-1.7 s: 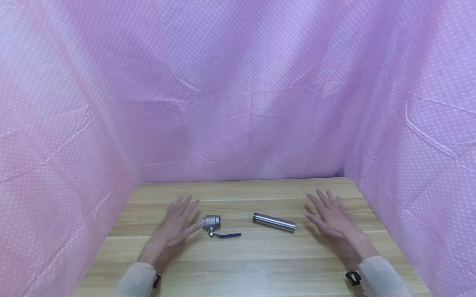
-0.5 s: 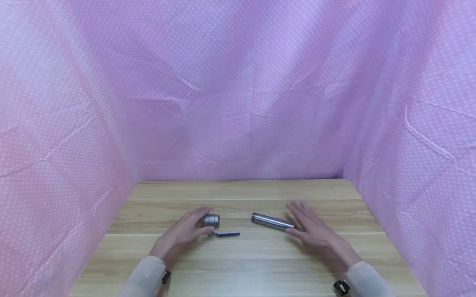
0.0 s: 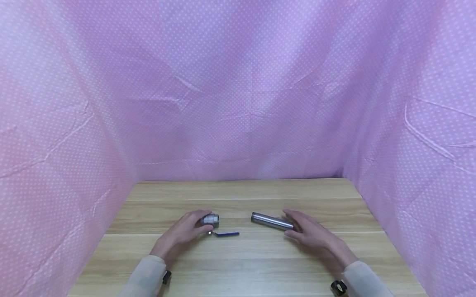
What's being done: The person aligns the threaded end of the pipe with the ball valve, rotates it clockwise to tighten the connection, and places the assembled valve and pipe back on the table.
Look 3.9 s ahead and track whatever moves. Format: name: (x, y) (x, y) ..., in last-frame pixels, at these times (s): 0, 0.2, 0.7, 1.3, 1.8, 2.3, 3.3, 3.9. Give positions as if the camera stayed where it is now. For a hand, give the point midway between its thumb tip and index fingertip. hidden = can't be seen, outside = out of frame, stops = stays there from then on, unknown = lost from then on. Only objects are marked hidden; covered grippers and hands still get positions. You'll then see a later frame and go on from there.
metal ball valve with blue handle: (210, 221) (211, 221) (211, 221) (209, 221) (209, 221) (211, 219) (218, 209) (220, 207)
threaded steel pipe: (272, 221) (272, 221) (272, 221) (272, 220) (272, 219) (274, 216) (282, 203) (285, 204)
left hand: (210, 222) (210, 222) (210, 223) (210, 224) (209, 223) (211, 221) (216, 210) (217, 207)
right hand: (284, 223) (284, 225) (284, 229) (286, 227) (286, 223) (289, 219) (302, 209) (308, 210)

